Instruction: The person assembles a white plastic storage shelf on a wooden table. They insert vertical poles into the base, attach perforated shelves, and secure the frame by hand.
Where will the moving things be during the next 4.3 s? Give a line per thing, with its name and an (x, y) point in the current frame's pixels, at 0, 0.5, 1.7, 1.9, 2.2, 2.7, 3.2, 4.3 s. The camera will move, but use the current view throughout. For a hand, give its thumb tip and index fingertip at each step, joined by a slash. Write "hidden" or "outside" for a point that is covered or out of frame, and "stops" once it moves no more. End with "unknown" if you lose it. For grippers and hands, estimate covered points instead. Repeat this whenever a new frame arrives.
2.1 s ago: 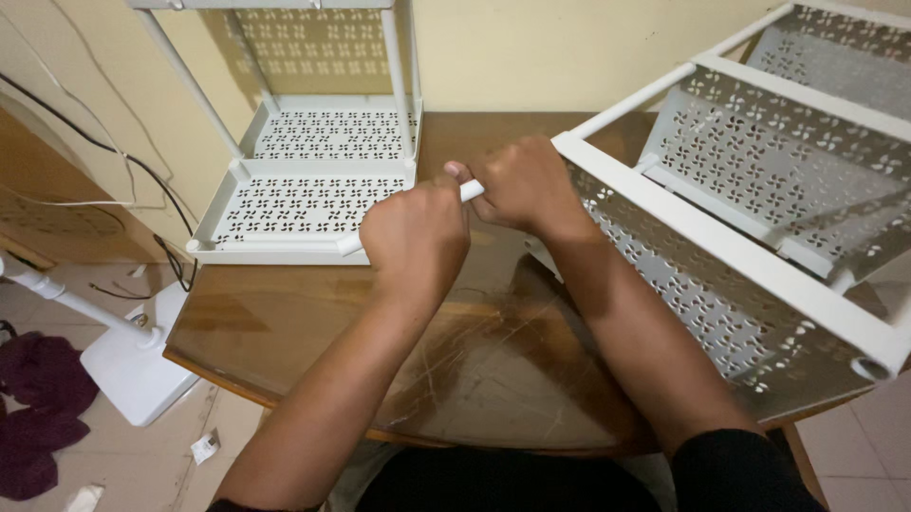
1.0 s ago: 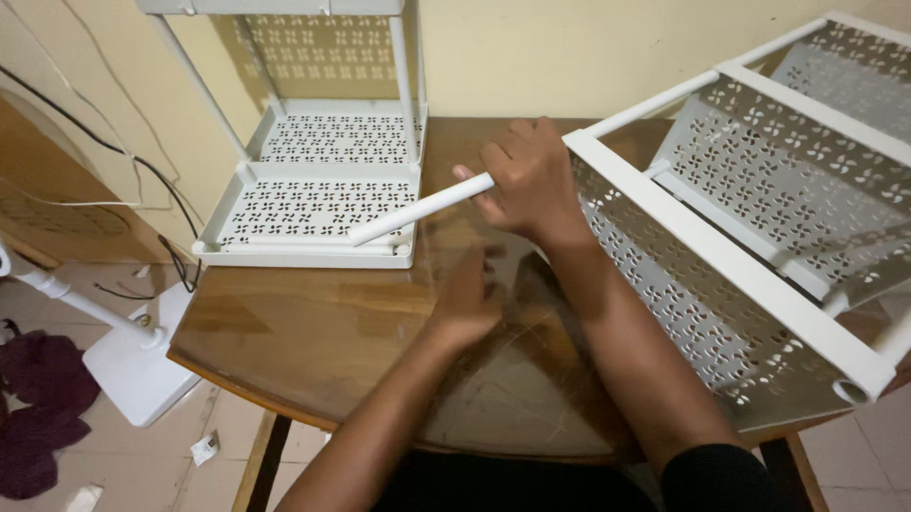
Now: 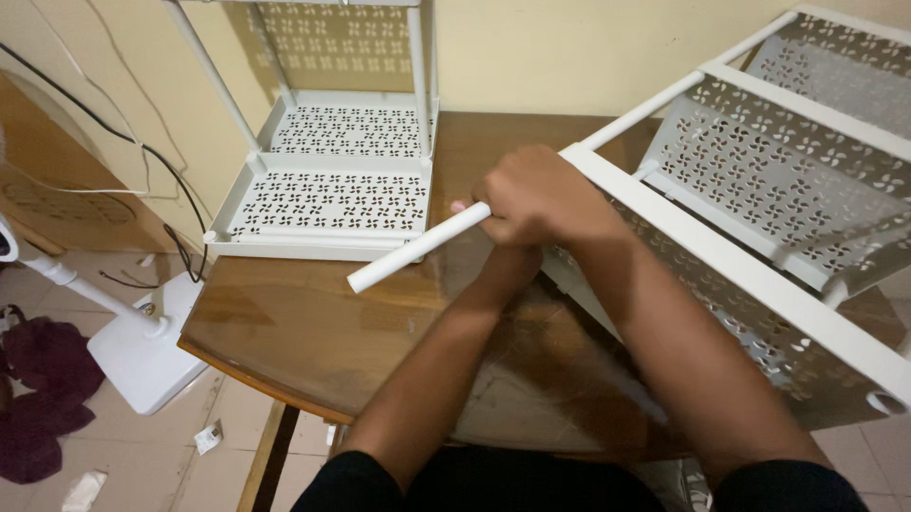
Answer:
white plastic pole: (455, 225) (453, 217) (446, 213) (445, 213) (441, 210) stops
left hand: (544, 221)/(547, 196) (538, 214)/(546, 188) (514, 196)/(537, 177) (509, 195)/(536, 179) (537, 212)/(541, 187) (494, 195)/(519, 178) (531, 211)/(541, 185) (539, 207)/(541, 186)
right hand: (459, 210)/(519, 224) (455, 198)/(496, 188) (447, 188)/(480, 188) (443, 172)/(485, 194) (462, 204)/(490, 206) (455, 208)/(470, 183) (444, 170)/(484, 188) (444, 170)/(483, 178)

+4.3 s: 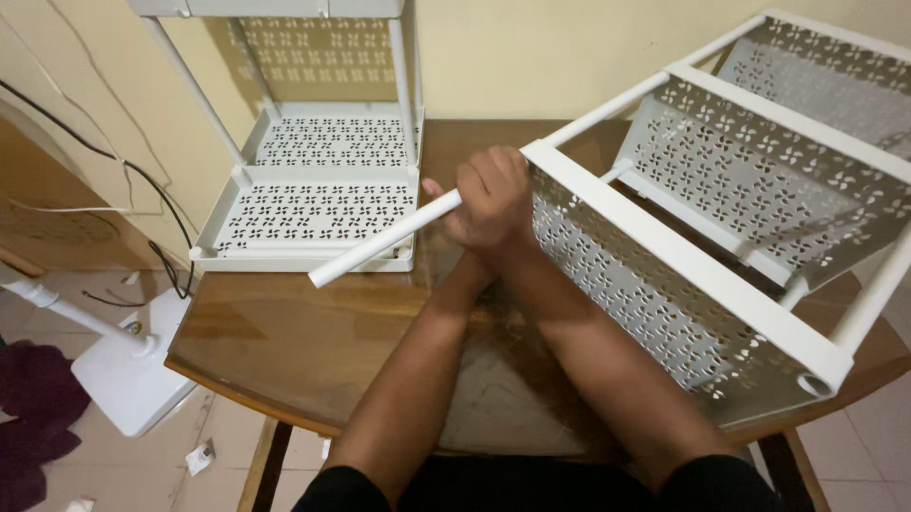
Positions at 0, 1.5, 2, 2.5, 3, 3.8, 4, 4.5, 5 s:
white three-tier plastic rack: (729, 199) (721, 208) (722, 199) (744, 200) (751, 197) (730, 205) (727, 201) (718, 202) (698, 204)
white plastic pole: (421, 218) (417, 215) (418, 210) (449, 193) (451, 200) (433, 212) (431, 211) (373, 209) (321, 236)
left hand: (524, 213)/(525, 193) (510, 233)/(520, 207) (514, 228)/(521, 199) (515, 271)/(518, 251) (468, 193)/(465, 191) (453, 188)/(436, 230) (443, 191)/(424, 234) (396, 196)/(389, 219) (348, 241)/(360, 224)
right hand: (425, 183)/(464, 189) (441, 209)/(474, 208) (455, 210)/(463, 184) (495, 187)/(478, 150) (578, 171)/(569, 142) (561, 178)/(551, 149) (557, 179)/(547, 150) stops

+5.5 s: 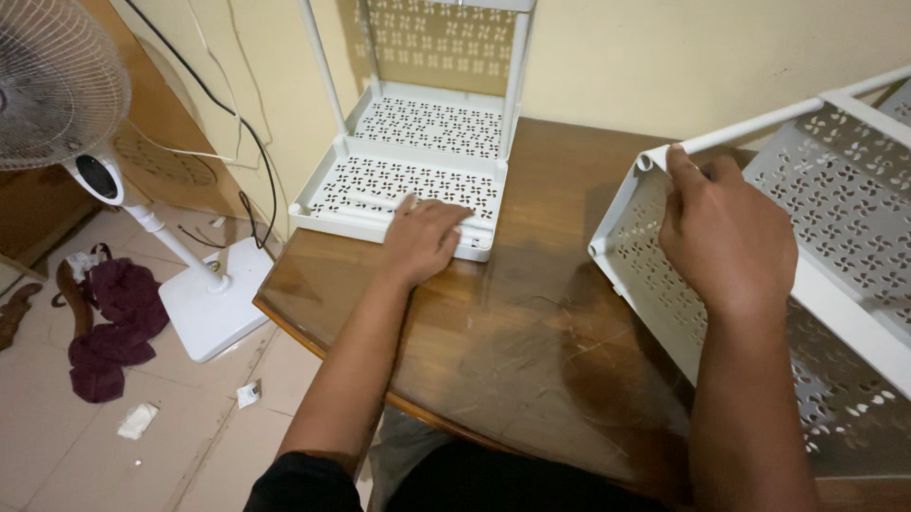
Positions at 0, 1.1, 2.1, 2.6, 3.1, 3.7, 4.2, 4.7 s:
white three-tier plastic rack: (840, 235) (854, 234) outside outside outside (881, 210) (867, 209) (868, 219)
left hand: (452, 232)/(466, 214) (465, 222)/(469, 212) (707, 276)/(709, 253) (714, 281)/(721, 225) (713, 256)/(730, 229) (637, 233)/(645, 178) (638, 238)/(654, 195) (632, 237)/(649, 202)
right hand: (678, 191)/(678, 152) (675, 194)/(678, 158) (666, 133)/(671, 124) outside (772, 201)/(749, 257) (639, 229)/(641, 187) (634, 239)/(635, 206) (632, 245)/(638, 226)

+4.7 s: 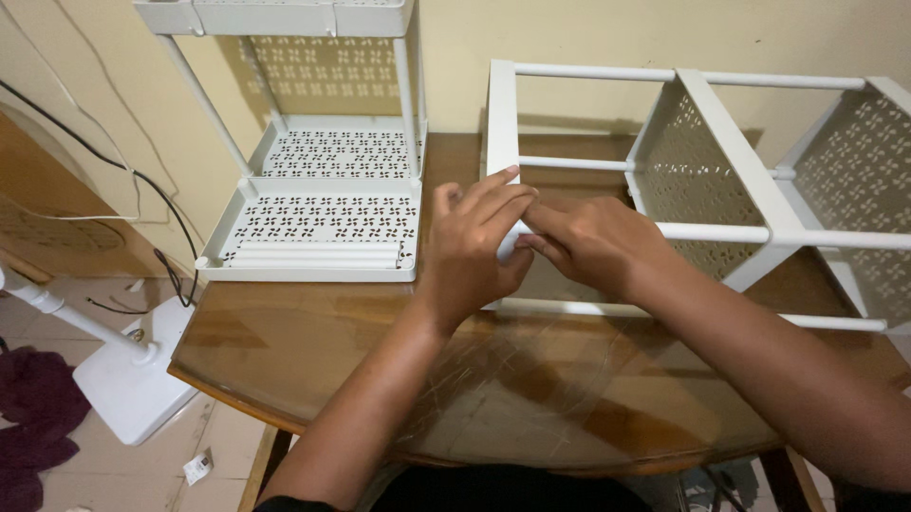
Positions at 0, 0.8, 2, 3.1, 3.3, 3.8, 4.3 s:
white three-tier plastic rack: (705, 188) (689, 170) (695, 172) (695, 174) (697, 169) (715, 157) (728, 136)
left hand: (524, 235)/(529, 201) (540, 257)/(480, 190) (503, 293)/(498, 267) (507, 290)/(506, 267) (508, 287)/(508, 261) (520, 291)/(518, 247) (511, 246)/(507, 224)
right hand: (527, 242)/(530, 224) (556, 247)/(572, 233) (509, 301)/(512, 286) (517, 299)/(514, 282) (522, 297)/(519, 281) (532, 291)/(522, 268) (523, 264)/(530, 239)

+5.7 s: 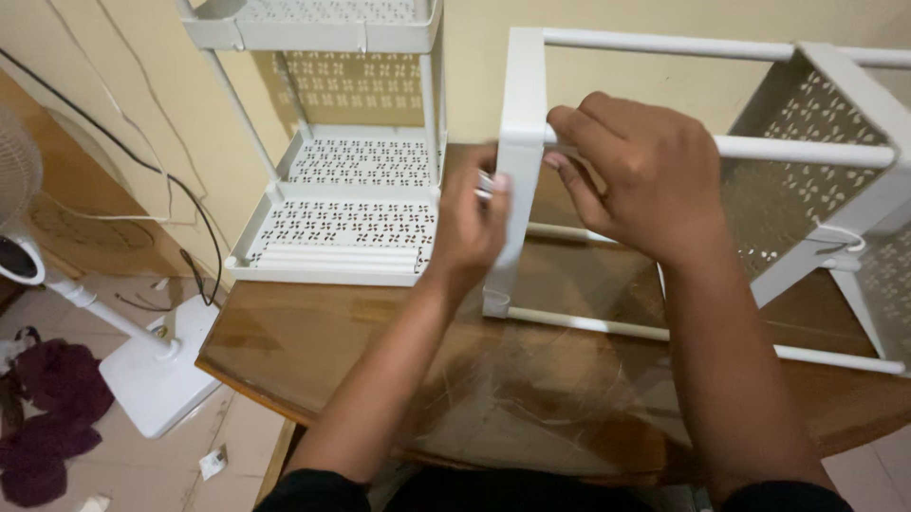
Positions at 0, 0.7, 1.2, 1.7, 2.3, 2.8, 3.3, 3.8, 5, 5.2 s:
white three-tier plastic rack: (790, 185) (738, 198) (738, 198) (761, 202) (768, 185) (778, 193) (797, 176) (805, 168) (809, 160) (813, 158)
small white plastic hook: (485, 186) (434, 232) (409, 256) stops
small white plastic hook: (495, 297) (495, 297) (495, 297) (490, 297) (460, 267) (437, 265) (411, 263) stops
left hand: (506, 174)/(502, 152) (398, 249)/(399, 236) (476, 281)/(471, 264) (503, 312)/(492, 286) (463, 278)/(468, 253) (435, 257)/(431, 221) (542, 234)/(514, 184) (573, 179)/(561, 69) (570, 172)/(581, 84) (580, 167)/(581, 99)
right hand: (549, 150)/(555, 124) (537, 274)/(533, 251) (525, 271)/(523, 258) (486, 284)/(526, 215) (496, 273)/(530, 208) (501, 272)/(532, 207) (561, 242)/(574, 213) (563, 145)/(569, 101) (588, 152)/(605, 129) (589, 151)/(608, 133)

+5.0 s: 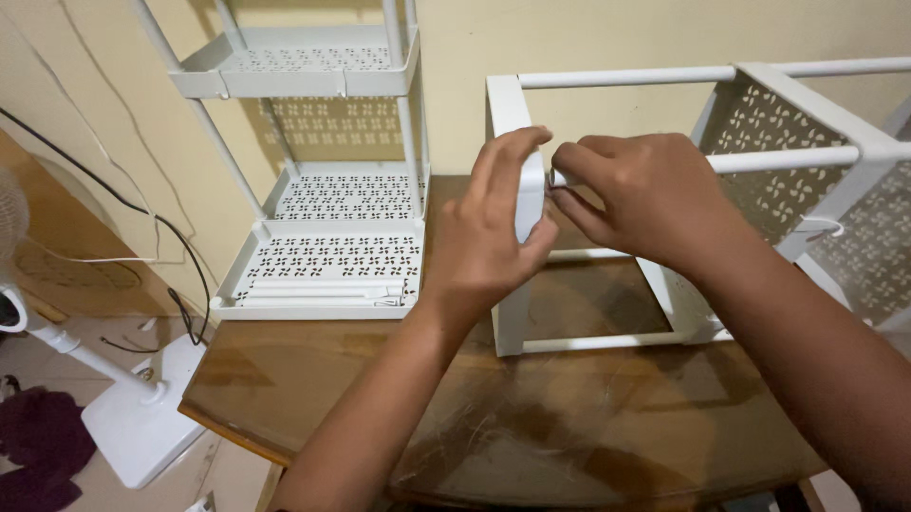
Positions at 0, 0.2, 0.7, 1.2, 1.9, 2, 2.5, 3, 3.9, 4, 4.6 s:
white three-tier plastic rack: (762, 192) (765, 190) (764, 191) (760, 200) (714, 170) (714, 169) (679, 186) (676, 214) (671, 225) stops
left hand: (541, 211)/(544, 132) (550, 207)/(545, 145) (563, 252)/(499, 184) (526, 343)/(510, 335) (513, 301)/(493, 278) (509, 293)/(495, 274) (499, 247)/(495, 241) (501, 229)/(497, 224) (488, 251)/(489, 248) (490, 253)/(488, 251) (488, 254)/(490, 256)
right hand: (559, 191)/(573, 170) (560, 190)/(576, 173) (582, 203)/(593, 209) (543, 361)/(549, 343) (519, 313)/(519, 288) (511, 308)/(524, 293) (512, 265)/(511, 245) (513, 250)/(512, 228) (508, 269)/(509, 253) stops

